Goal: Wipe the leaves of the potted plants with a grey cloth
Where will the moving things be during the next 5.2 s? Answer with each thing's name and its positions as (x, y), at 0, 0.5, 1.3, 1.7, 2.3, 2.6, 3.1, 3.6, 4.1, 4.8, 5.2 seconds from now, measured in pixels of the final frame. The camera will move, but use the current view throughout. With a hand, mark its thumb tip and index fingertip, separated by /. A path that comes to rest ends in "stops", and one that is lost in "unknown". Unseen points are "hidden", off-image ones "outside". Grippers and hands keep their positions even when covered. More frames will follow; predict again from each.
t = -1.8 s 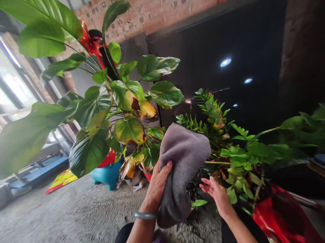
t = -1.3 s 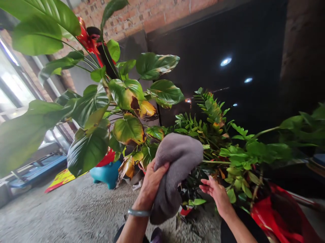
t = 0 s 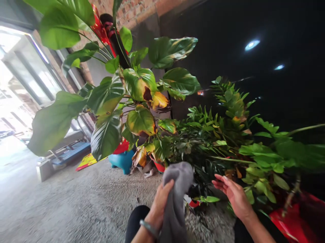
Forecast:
grey cloth: (176, 199) (174, 192) (165, 170) (193, 205) (190, 203) (168, 173) (170, 168) (168, 164) (167, 161) (172, 173) (182, 158)
left hand: (176, 179)/(178, 180) (172, 169)/(173, 172) (160, 156)/(157, 154) (187, 196)/(184, 191) (186, 195)/(181, 187) (167, 160)/(166, 160) (168, 159)/(167, 159) (165, 154)/(163, 154) (162, 150)/(160, 149) (172, 163)/(170, 163) (179, 150)/(175, 147)
right hand: (222, 176)/(217, 177) (221, 177)/(215, 176) (220, 176)/(214, 176) (212, 179)/(208, 178) (203, 174)/(205, 183) (206, 174)/(205, 180) (206, 175)/(206, 179) (207, 176)/(206, 180) (209, 178)/(206, 178) (217, 177)/(209, 177) (216, 184)/(209, 181)

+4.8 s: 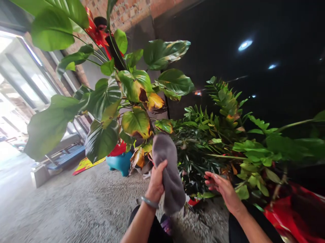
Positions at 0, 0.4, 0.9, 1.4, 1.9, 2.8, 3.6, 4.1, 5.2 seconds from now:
grey cloth: (170, 172) (178, 157) (189, 155) (191, 175) (186, 190) (165, 180) (167, 207) (171, 207) (193, 202)
left hand: (169, 162)/(167, 163) (175, 149)/(172, 147) (186, 149)/(184, 144) (188, 171)/(189, 167) (182, 185)/(182, 176) (165, 166)/(164, 164) (167, 190)/(165, 185) (173, 186)/(170, 183) (194, 194)/(196, 188)
right hand: (212, 174)/(206, 174) (212, 181)/(205, 178) (221, 173)/(212, 180) (221, 172)/(215, 182) (221, 172)/(215, 183) (215, 175)/(211, 181) (214, 177)/(209, 181) (215, 178)/(210, 178) (216, 175)/(212, 184)

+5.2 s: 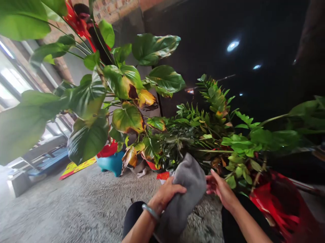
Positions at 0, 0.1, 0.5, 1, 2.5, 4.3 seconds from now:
grey cloth: (185, 196) (184, 194) (183, 184) (159, 160) (188, 174) (201, 199)
left hand: (186, 188)/(188, 182) (182, 189)/(184, 179) (189, 177)/(190, 173) (157, 154)/(157, 154) (180, 169)/(178, 158) (186, 188)/(189, 191)
right hand: (207, 168)/(203, 178) (209, 168)/(207, 178) (209, 166)/(202, 171) (207, 168)/(203, 173) (205, 169)/(201, 175) (203, 195)/(202, 193)

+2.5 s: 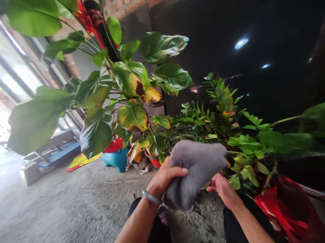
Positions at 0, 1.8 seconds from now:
grey cloth: (192, 171) (203, 197)
left hand: (184, 167)/(181, 156) (189, 185)/(192, 189)
right hand: (208, 167)/(203, 174) (206, 193)/(204, 191)

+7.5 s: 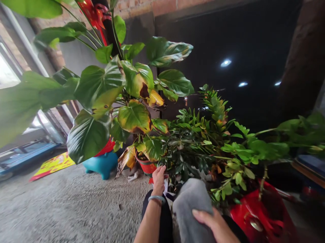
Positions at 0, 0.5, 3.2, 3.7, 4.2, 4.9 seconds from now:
grey cloth: (193, 213) (193, 217) (174, 204) (179, 202) (184, 196) (199, 212)
right hand: (194, 202)/(195, 201) (193, 198)/(192, 199) (172, 204)/(173, 197) (176, 198)/(178, 193) (177, 180)/(177, 180) (197, 198)/(197, 199)

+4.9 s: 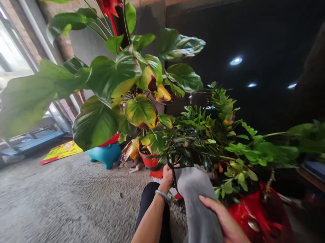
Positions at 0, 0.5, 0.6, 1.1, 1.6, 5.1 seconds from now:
grey cloth: (199, 206) (199, 210) (215, 205) (205, 207) (192, 203) (173, 194)
right hand: (198, 193)/(198, 194) (197, 185)/(197, 188) (211, 188)/(210, 191) (203, 190)/(204, 192) (194, 192)/(197, 193) (174, 197)/(169, 182)

